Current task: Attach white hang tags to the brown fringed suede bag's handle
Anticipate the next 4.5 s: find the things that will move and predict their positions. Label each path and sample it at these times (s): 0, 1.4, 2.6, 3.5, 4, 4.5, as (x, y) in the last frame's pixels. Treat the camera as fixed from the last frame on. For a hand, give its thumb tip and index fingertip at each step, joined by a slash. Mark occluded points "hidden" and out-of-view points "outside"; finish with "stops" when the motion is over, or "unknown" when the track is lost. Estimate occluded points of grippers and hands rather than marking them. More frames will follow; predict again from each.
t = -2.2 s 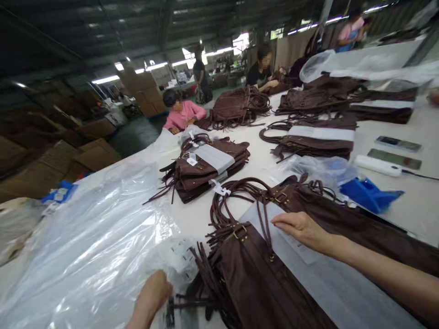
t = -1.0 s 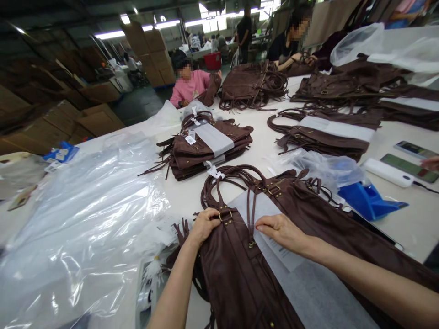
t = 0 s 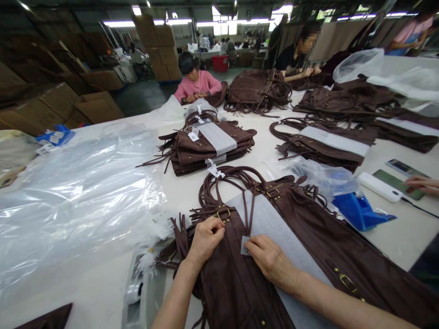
grey rectangular hang tag: (247, 246) (240, 246) (231, 233) (231, 234) (230, 235) (235, 233)
left hand: (222, 229)/(221, 237) (233, 230)/(236, 233) (226, 231)/(232, 233) (226, 234)/(232, 236) stops
right hand: (254, 253)/(244, 249) (237, 229)/(235, 230) (233, 225)/(233, 230) (234, 230)/(232, 235) (232, 231)/(232, 235) (240, 224)/(232, 225)

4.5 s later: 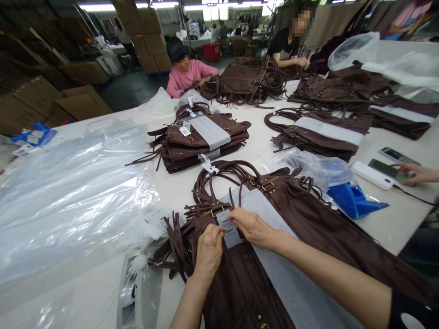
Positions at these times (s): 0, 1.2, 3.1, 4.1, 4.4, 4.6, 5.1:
grey rectangular hang tag: (229, 229) (220, 225) hidden hidden hidden hidden (208, 250)
white barcode hang tag: hidden hidden hidden hidden (373, 204) (389, 217) (365, 280)
left hand: (221, 232)/(228, 232) (218, 239)/(220, 240) (309, 204)/(309, 191) (340, 210)/(333, 214) (339, 207)/(340, 211) (346, 205)/(343, 202) (320, 233)/(328, 234)
right hand: (235, 221)/(226, 222) (226, 233)/(228, 225) (356, 209)/(348, 215) (333, 204)/(327, 202) (378, 213)/(365, 207) (405, 232)/(373, 218) (404, 318)/(354, 293)

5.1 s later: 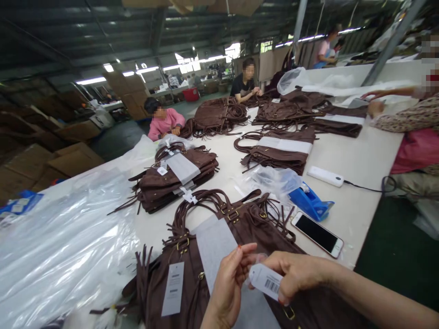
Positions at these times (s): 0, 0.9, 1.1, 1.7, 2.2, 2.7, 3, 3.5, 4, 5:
white barcode hang tag: (268, 281) outside (217, 328) hidden hidden (222, 270) (219, 269) (212, 271) (205, 273) hidden
left hand: (241, 248)/(255, 247) (193, 295)/(195, 284) (192, 309)/(199, 298) (168, 271)/(170, 252) (180, 244)/(178, 246) (176, 249)/(178, 248) (176, 249)/(179, 245) (175, 250)/(180, 242) (171, 252)/(175, 249) (171, 254)/(177, 249)
right hand: (285, 307)/(262, 296) outside outside/(204, 286) (176, 267)/(179, 275) (185, 243)/(188, 251) (189, 244)/(190, 251) (189, 243)/(189, 248) (179, 244)/(179, 251) (176, 248)/(173, 254) (177, 244)/(178, 251)

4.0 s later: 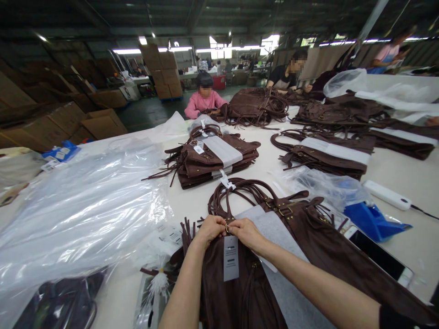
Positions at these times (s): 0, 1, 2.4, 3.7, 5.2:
white barcode hang tag: (268, 263) hidden (256, 257) (241, 242) (233, 248)
left hand: (224, 231)/(229, 229) (225, 233)/(230, 230) (218, 223)/(217, 225) (219, 219)/(217, 217) (220, 242)/(216, 247)
right hand: (231, 228)/(226, 234) (231, 225)/(230, 231) (227, 223)/(223, 222) (239, 238)/(238, 228) (236, 247)/(232, 246)

